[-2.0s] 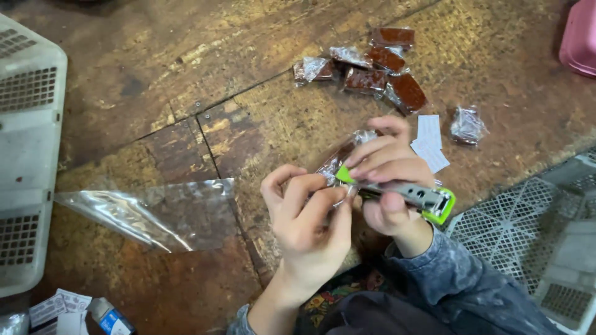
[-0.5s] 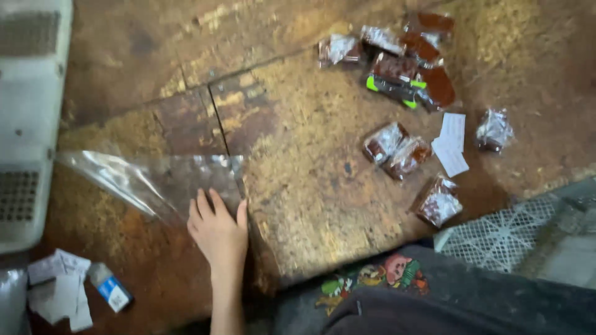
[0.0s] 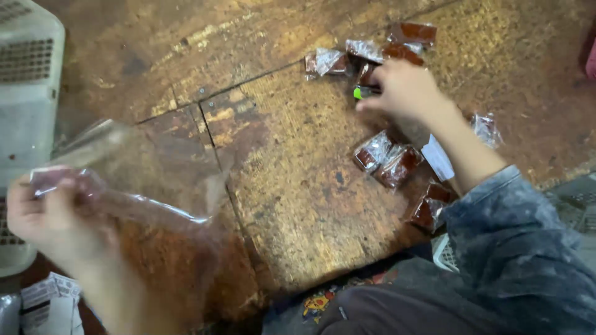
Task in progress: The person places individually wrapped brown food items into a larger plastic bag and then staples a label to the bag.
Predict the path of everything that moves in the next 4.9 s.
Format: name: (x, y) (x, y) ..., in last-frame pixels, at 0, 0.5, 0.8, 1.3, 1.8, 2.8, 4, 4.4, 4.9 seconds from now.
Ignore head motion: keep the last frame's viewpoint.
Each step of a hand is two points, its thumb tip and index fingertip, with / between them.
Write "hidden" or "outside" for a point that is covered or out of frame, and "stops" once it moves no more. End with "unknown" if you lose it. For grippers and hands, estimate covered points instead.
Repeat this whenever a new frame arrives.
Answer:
green and black stapler: (365, 92) (454, 67) (471, 80) stops
long clear plastic bag: (135, 181) (140, 174) (160, 175) (139, 205) (180, 183) (214, 167) (260, 171) (272, 169) (275, 168)
wrapped brown food block: (326, 64) (326, 64) (326, 64) (326, 64) (299, 169) (301, 160) (362, 228) (363, 249) (359, 240)
wrapped brown food block: (369, 74) (369, 74) (367, 76) (325, 51) hidden hidden hidden (367, 262) hidden
left hand: (77, 185)/(64, 182) (92, 193)/(78, 206) (228, 186)/(236, 169) (135, 150)/(130, 143) (189, 130)/(216, 98) (276, 227)/(277, 208) (320, 226)/(315, 223) (328, 239)/(327, 236) (312, 249)/(325, 209)
right hand: (354, 110)/(378, 87) (460, 78)/(463, 56) (370, 86)/(394, 68) (326, 61)/(321, 40) (300, 184)/(291, 156) (296, 181)/(314, 158) (376, 236)/(349, 209) (368, 235)/(346, 237) (357, 231)/(325, 204)

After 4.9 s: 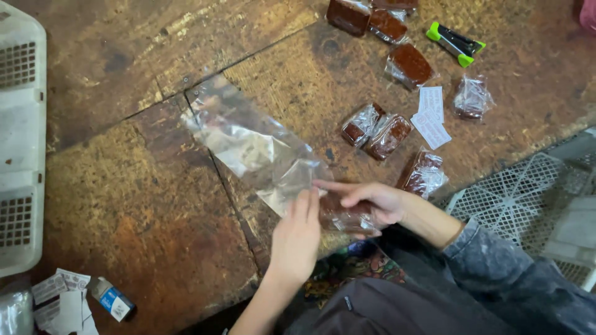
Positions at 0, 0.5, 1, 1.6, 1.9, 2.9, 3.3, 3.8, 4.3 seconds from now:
long clear plastic bag: (256, 149) (269, 141) (282, 117) (248, 129) (244, 127) (236, 146) (242, 148) (232, 141) (231, 142)
wrapped brown food block: (346, 214) (355, 211) (316, 159) (281, 147) (277, 141) (265, 153) (265, 153) (265, 153) hidden
wrapped brown food block: (362, 124) (362, 124) (362, 124) (362, 124) (362, 124) (362, 124) (349, 152) (291, 164) (271, 156)
wrapped brown food block: (387, 136) (387, 136) (387, 136) (387, 136) (387, 136) (368, 147) (360, 152) (328, 177) (288, 157)
left hand: (304, 228)/(313, 188) (321, 221)/(335, 192) (313, 186)/(314, 167) (312, 201)/(292, 171) (306, 197)/(309, 163) (376, 148)/(367, 144) (331, 182)/(309, 153) (316, 177)/(312, 165) (305, 185)/(307, 161)
right hand: (344, 205)/(314, 184) (336, 203)/(332, 200) (318, 161)/(317, 155) (290, 174)/(285, 175) (298, 172)/(302, 175) (387, 123)/(383, 85) (356, 171)/(347, 153) (314, 165)/(308, 160) (299, 170)/(299, 163)

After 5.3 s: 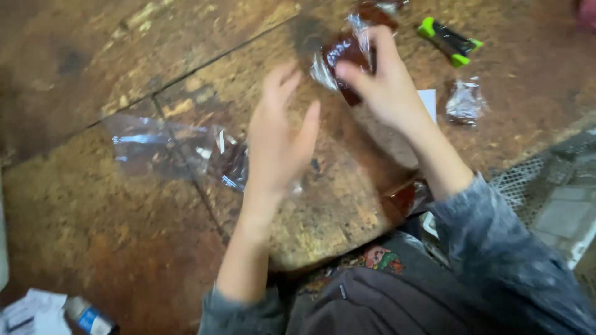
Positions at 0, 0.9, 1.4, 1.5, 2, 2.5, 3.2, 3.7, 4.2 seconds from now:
long clear plastic bag: (191, 152) (192, 150) (182, 168) (172, 174) (162, 165) (144, 155) (178, 156) (197, 148) (210, 152)
wrapped brown food block: (337, 58) (289, 176) (247, 164) (234, 164) hidden hidden hidden hidden hidden
wrapped brown food block: (354, 74) (292, 182) hidden hidden hidden hidden hidden hidden hidden
wrapped brown food block: (374, 16) (374, 16) (374, 16) (374, 16) (368, 4) (329, 48) (268, 162) (247, 167) hidden
wrapped brown food block: (384, 4) (384, 4) outside outside outside (332, 40) (264, 170) hidden hidden
wrapped brown food block: (404, 200) (404, 200) (404, 200) (404, 200) (404, 200) (404, 200) (404, 200) (404, 200) (486, 129)
left hand: (318, 105)/(290, 63) (267, 200)/(267, 180) (265, 196)/(271, 175) (260, 198)/(255, 168) (262, 174)/(228, 141) (237, 171)/(226, 152) (263, 191)/(264, 180) (272, 207)/(260, 176) (315, 231)/(320, 220)
right hand: (339, 67)/(356, 44) (296, 169)/(285, 154) (258, 173)/(267, 171) (255, 180)/(249, 178) (358, 30)/(375, 9) (339, 65)/(328, 35) (276, 175)/(272, 144) (281, 201)/(271, 197) (507, 112)/(502, 98)

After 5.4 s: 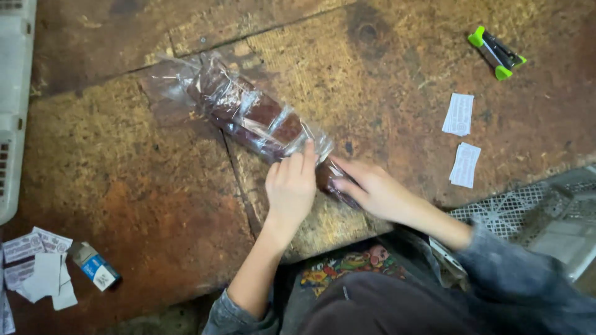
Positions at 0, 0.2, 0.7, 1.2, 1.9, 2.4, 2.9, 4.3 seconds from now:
long clear plastic bag: (244, 107) (240, 109) (247, 109) (234, 95) (265, 100) (293, 93) (299, 99) (280, 110)
wrapped brown food block: (339, 181) (309, 149) (309, 137) hidden hidden hidden hidden hidden
wrapped brown food block: (343, 186) (311, 155) (308, 144) hidden hidden hidden hidden hidden
white printed paper label: (465, 165) (465, 165) (465, 165) (465, 165) (465, 165) (465, 165) (478, 163) (339, 140)
left hand: (318, 156)/(311, 143) (316, 165)/(318, 151) (322, 178)/(333, 155) (328, 136)/(329, 137) (345, 135)/(317, 91) (367, 144)/(335, 94) (448, 234)/(447, 233) (368, 173)/(370, 173)
right hand: (336, 183)/(328, 156) (313, 146)/(311, 124) (323, 146)/(339, 144) (317, 126)/(307, 127) (308, 170)/(314, 169) (395, 187)/(374, 159) (460, 176)/(473, 155) (346, 153)/(338, 159)

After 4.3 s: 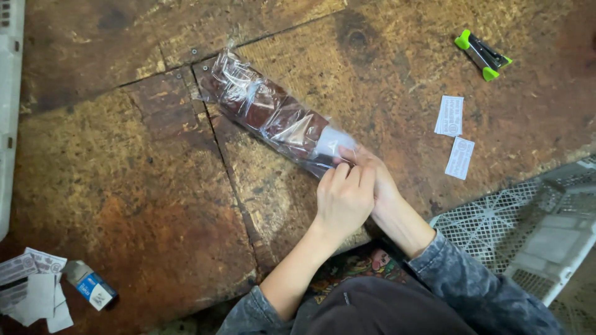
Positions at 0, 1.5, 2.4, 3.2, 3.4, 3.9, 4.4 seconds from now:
long clear plastic bag: (275, 116) (321, 144) (371, 120) (394, 133) (398, 131) (413, 158) (442, 156)
white printed paper label: (334, 143) (324, 154) hidden (383, 153) hidden hidden hidden
left hand: (364, 175)/(366, 175) (298, 97)/(289, 104) (340, 59)/(347, 56) (387, 113)/(383, 108) (370, 125)/(384, 114) (382, 154)/(383, 151) (407, 170)/(392, 170)
right hand: (341, 157)/(334, 163) (420, 134)/(416, 56) (372, 143)/(366, 150) (393, 91)/(429, 72) (401, 98)/(388, 82) (416, 140)/(417, 138) (468, 43)/(466, 46)

